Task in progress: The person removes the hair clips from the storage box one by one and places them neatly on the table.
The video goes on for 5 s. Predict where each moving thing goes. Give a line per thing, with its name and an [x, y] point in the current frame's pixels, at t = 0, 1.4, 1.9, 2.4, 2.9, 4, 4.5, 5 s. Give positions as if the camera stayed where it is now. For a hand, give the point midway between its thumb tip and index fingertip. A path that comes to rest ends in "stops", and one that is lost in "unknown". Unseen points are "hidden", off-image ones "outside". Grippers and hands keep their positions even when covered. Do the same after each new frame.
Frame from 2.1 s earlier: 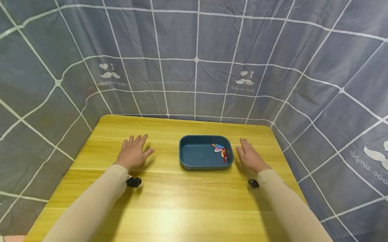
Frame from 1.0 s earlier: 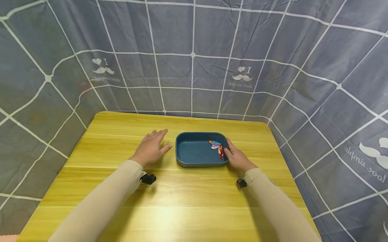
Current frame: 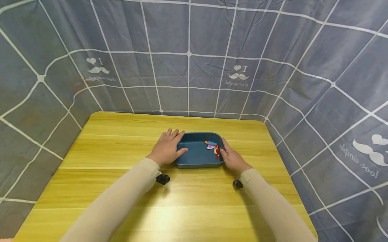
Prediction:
left hand: [184, 141] [208, 147] [213, 147] [210, 150] [209, 151] [208, 153] [207, 153] [208, 149]

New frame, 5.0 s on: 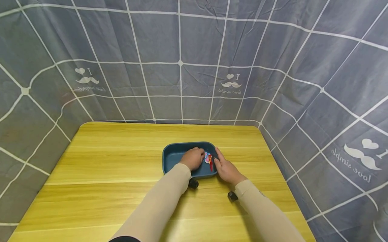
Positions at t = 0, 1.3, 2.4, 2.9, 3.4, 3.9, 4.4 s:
orange hair clip: hidden [192, 144] [153, 135] [138, 139] [139, 146] [148, 150] [149, 152]
left hand: [202, 157] [192, 142] [154, 135] [142, 137] [140, 144] [149, 150] [150, 152]

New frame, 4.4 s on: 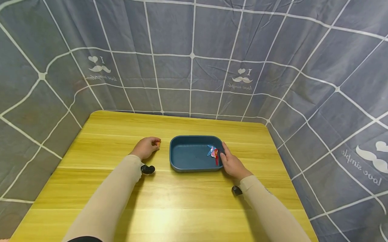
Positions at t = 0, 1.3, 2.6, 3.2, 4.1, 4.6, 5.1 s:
left hand: [158, 144] [159, 146] [160, 146] [164, 133] [205, 146] [209, 149] [209, 154]

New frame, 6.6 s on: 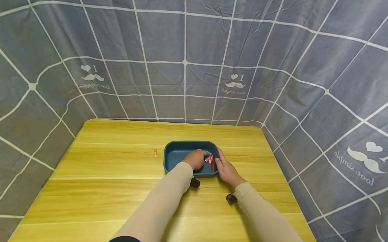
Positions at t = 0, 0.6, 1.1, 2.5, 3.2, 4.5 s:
blue hair clip: hidden hidden [205, 150] [185, 134] [159, 133] [147, 149]
left hand: [204, 158] [204, 155] [204, 148] [184, 134] [157, 132] [147, 149]

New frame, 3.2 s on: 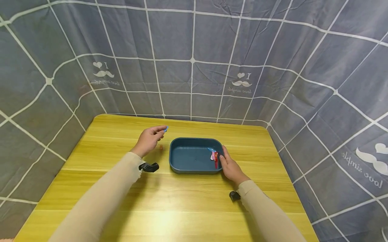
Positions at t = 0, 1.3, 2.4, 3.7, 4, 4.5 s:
blue hair clip: [166, 129] [154, 145] [157, 148] stops
left hand: [163, 129] [153, 145] [156, 148] [155, 147] [149, 140] [161, 130]

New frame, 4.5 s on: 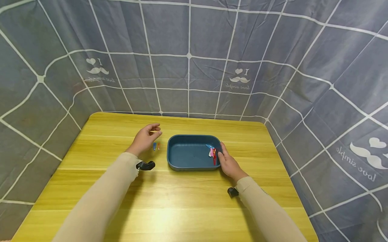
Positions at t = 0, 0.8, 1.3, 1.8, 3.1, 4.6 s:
left hand: [158, 128] [183, 132] [190, 135] [199, 139] [211, 153] [212, 156]

